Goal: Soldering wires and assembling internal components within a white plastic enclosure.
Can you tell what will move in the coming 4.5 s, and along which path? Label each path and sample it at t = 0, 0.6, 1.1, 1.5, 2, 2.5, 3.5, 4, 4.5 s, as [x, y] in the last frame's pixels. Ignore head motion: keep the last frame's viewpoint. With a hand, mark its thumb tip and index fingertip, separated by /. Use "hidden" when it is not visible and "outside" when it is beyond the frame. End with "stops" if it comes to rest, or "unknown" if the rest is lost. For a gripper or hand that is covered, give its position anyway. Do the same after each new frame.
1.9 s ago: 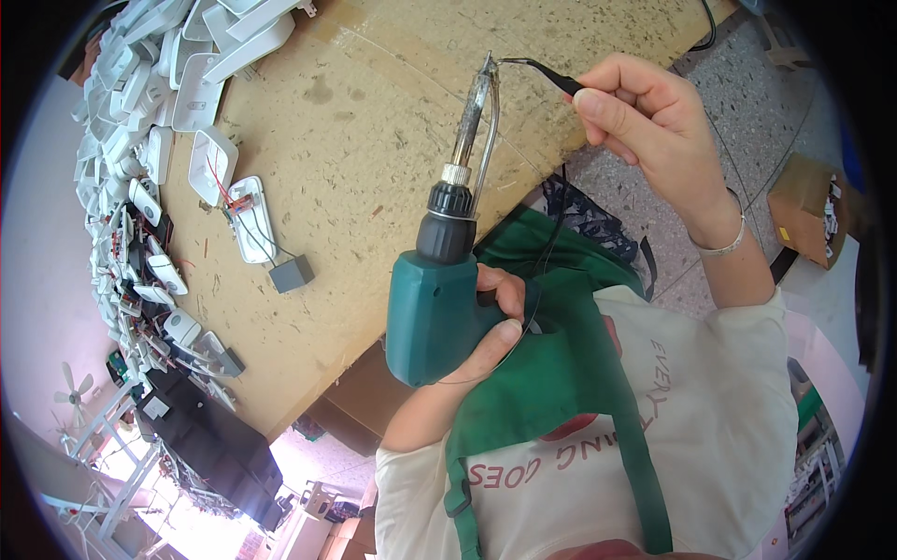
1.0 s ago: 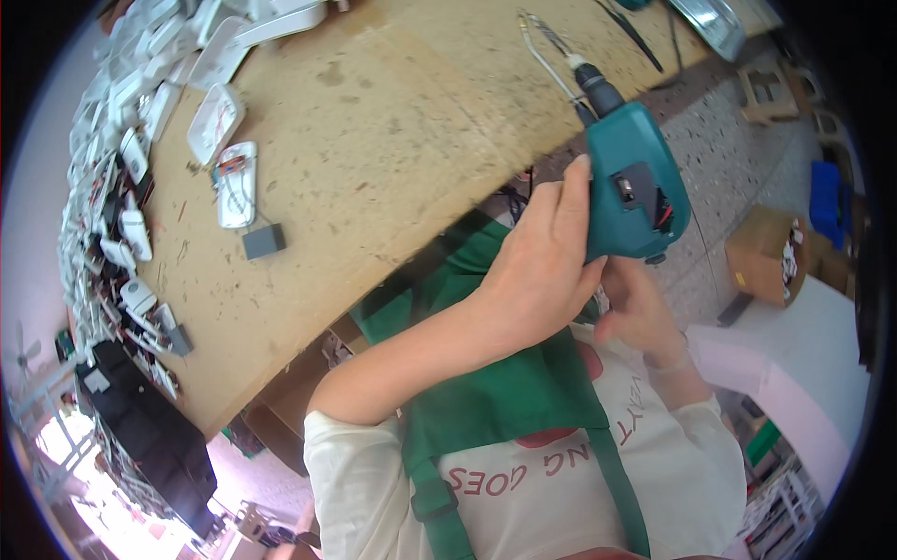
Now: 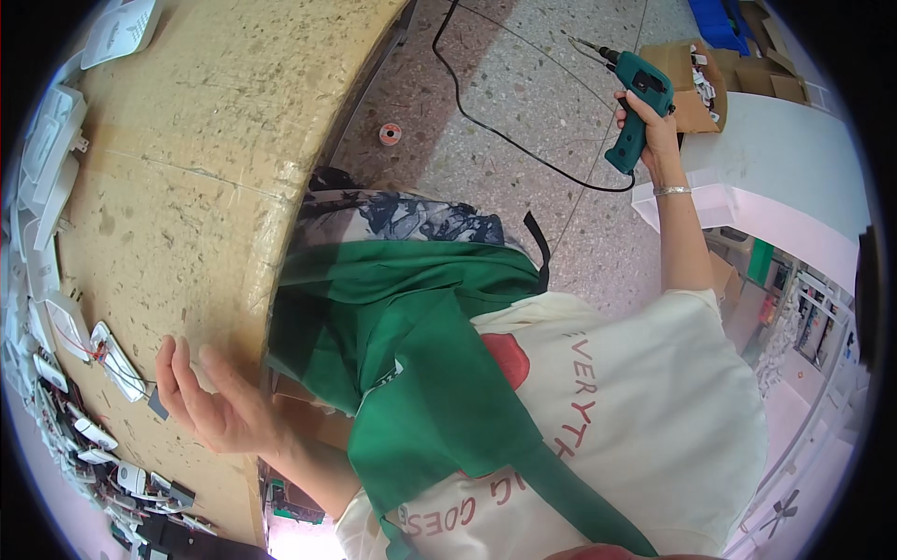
teal soldering gun: [642, 92] [656, 68] [652, 67] [641, 67] [656, 55] outside [669, 13] [632, 45] [658, 58]
right hand: [628, 95]/[625, 87] [642, 68]/[640, 73] [635, 69]/[634, 69] [624, 71]/[628, 65] [630, 63]/[636, 48] outside [649, 21]/[648, 15] [617, 50]/[618, 54] [646, 65]/[643, 61]

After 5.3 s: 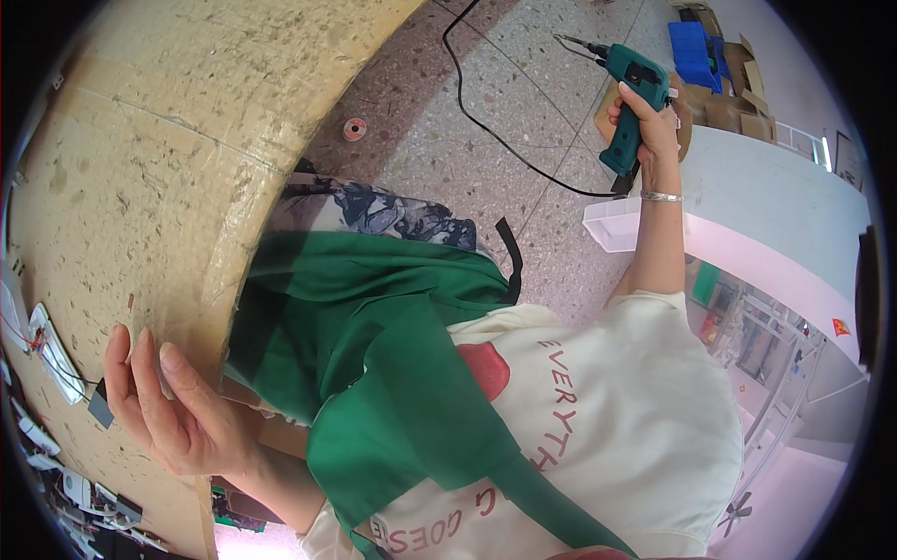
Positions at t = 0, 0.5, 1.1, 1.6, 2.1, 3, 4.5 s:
teal soldering gun: [635, 84] [628, 81] [681, 97] [706, 93] [651, 76] [671, 87] hidden
left hand: [159, 352]/[137, 332] [158, 350]/[135, 331] [157, 351]/[134, 331] [157, 350]/[134, 329] [158, 347]/[134, 326] [159, 347]/[136, 325] [149, 514]/[127, 523]
right hand: [619, 88]/[616, 90] [614, 83]/[613, 87] [691, 119]/[653, 78] [712, 125]/[674, 74] [642, 75]/[636, 72] [671, 95]/[650, 76] unknown

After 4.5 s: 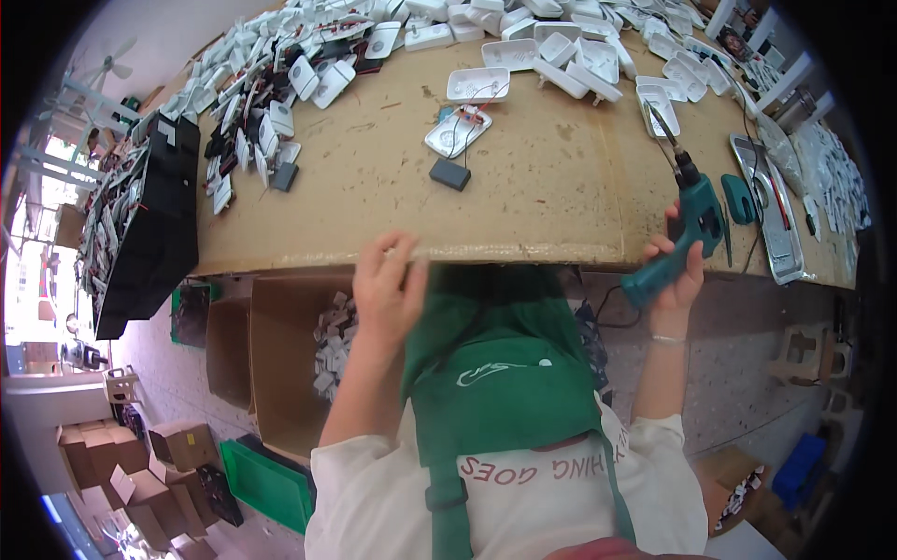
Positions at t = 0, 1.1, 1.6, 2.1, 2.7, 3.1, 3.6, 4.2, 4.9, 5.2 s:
teal soldering gun: [695, 217] [657, 182] [630, 187] [621, 211] [621, 198] [620, 193] [615, 195] [650, 221] [646, 265] [645, 258]
white plastic enclosure cover: [478, 84] [478, 84] [527, 157] [543, 172] [544, 175] [545, 169] [545, 171] [556, 173] stops
white enclosure base with wired circuit board: [458, 132] [458, 132] [458, 132] [458, 132] [526, 207] [539, 220] [537, 234] stops
left hand: [424, 261]/[417, 239] [450, 122]/[438, 95] [502, 157]/[491, 149] [508, 177]/[503, 161] [516, 214]/[533, 196] [532, 211]/[545, 195] [540, 210]/[544, 202] [551, 191]/[551, 184] [541, 192]/[540, 189] [539, 190]/[537, 189]
right hand: [701, 248]/[677, 205] [663, 212]/[634, 177] [639, 203]/[611, 177] [621, 220]/[601, 198] [620, 199]/[597, 181] [617, 194]/[598, 174] [613, 198]/[591, 178] [638, 249]/[630, 210] [624, 300]/[630, 277] [625, 296]/[631, 267]

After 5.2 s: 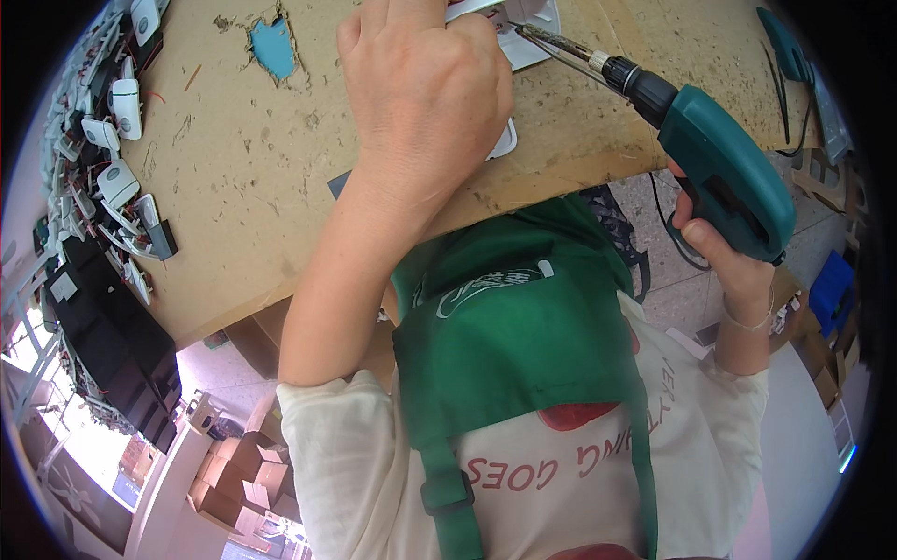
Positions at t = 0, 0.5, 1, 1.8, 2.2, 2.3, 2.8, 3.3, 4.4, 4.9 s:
teal soldering gun: [715, 160] [712, 151] [714, 149] [710, 154] [711, 154] [715, 156] [724, 155] [715, 150] [720, 158] [734, 179]
left hand: [480, 44]/[474, 44] [477, 41]/[474, 43] [501, 29]/[496, 31] [509, 25]/[495, 30] [507, 26]/[495, 27] [509, 26]/[496, 30] [508, 28]/[494, 32] [498, 31]/[492, 31] [510, 28]/[498, 30] [479, 40]/[480, 37]
right hand: [680, 226]/[688, 169] [679, 216]/[690, 170] [684, 216]/[699, 177] [691, 218]/[706, 143] [687, 220]/[703, 146] [687, 223]/[701, 162] [688, 225]/[700, 180] [683, 217]/[697, 165] [684, 225]/[696, 183] [692, 245]/[705, 187]

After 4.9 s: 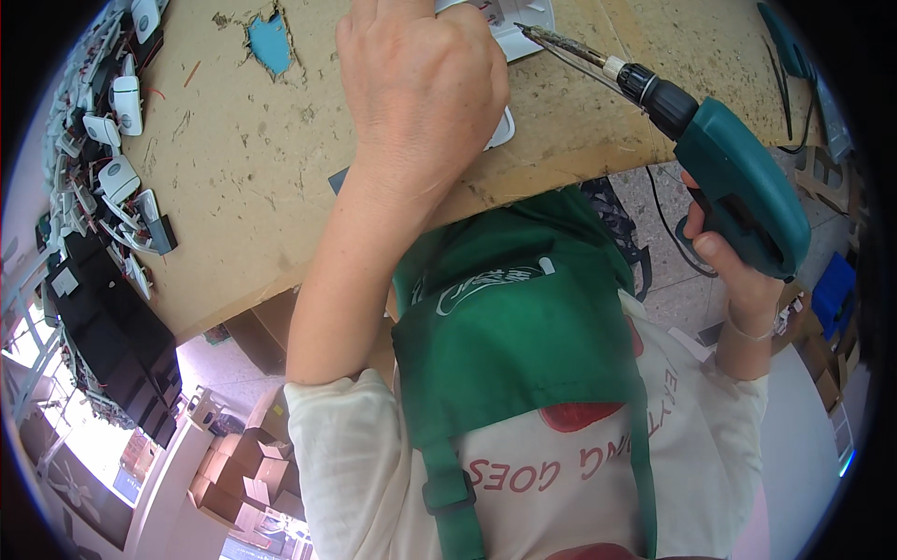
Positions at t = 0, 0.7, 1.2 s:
teal soldering gun: [732, 171] [740, 183] [792, 190]
left hand: [470, 33]/[470, 29] [473, 30]/[468, 25] [528, 72]/[516, 39]
right hand: [689, 238]/[702, 179] [698, 243]/[704, 172] [758, 252]/[749, 141]

